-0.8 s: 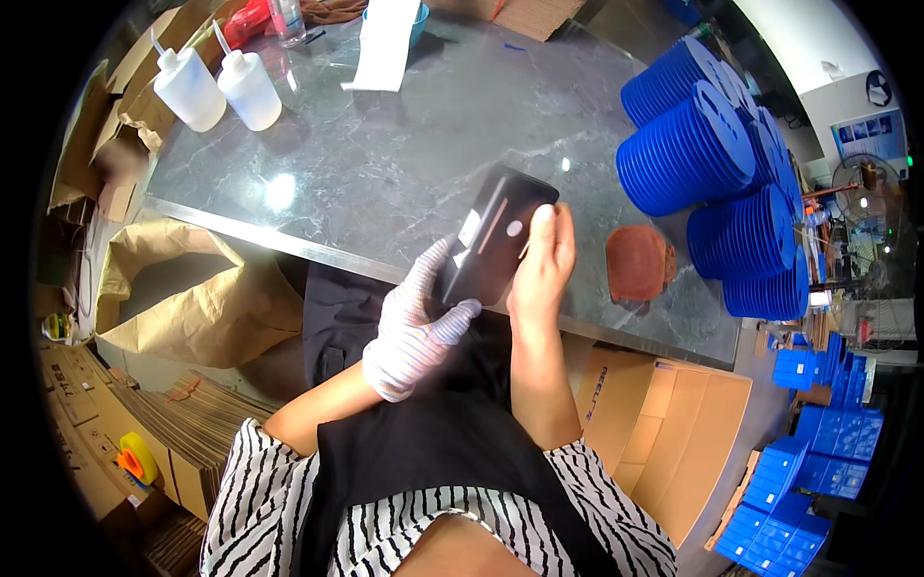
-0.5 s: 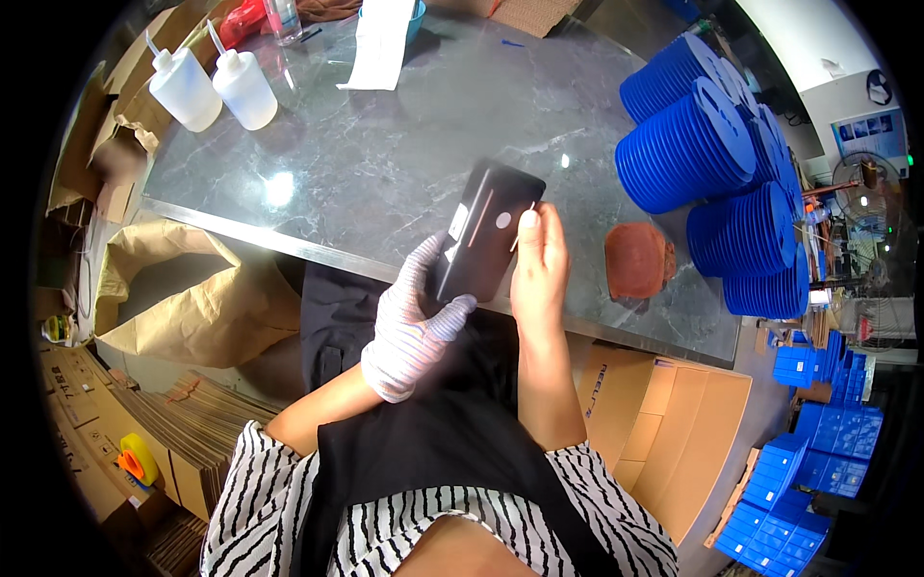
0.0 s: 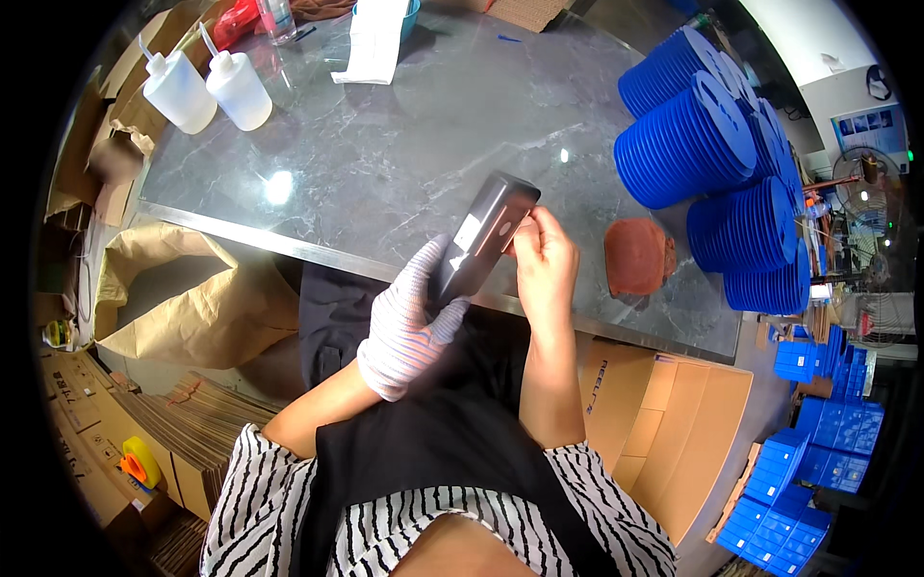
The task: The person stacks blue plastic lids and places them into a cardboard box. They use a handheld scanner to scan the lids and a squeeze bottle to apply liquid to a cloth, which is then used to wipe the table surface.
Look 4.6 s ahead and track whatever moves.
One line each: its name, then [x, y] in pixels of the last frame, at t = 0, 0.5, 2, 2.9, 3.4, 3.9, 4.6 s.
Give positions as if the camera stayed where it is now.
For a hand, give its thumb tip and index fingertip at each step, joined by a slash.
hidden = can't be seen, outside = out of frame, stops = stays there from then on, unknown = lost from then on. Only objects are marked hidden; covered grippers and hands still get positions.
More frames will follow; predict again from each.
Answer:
black handheld electronic device: [482, 239] [481, 244] [482, 244] [489, 255] [478, 239] [512, 233] [510, 216]
left hand: [462, 301]/[439, 240] [459, 303]/[439, 244] [454, 303]/[456, 248] [464, 320]/[456, 255] [447, 289]/[469, 250] [459, 279]/[461, 254] [417, 257]/[419, 232]
right hand: [521, 219]/[521, 234] [512, 234]/[507, 234] [525, 243]/[517, 204] [525, 241]/[518, 224] [520, 276]/[478, 222] [516, 273]/[517, 209] [482, 256]/[539, 217]

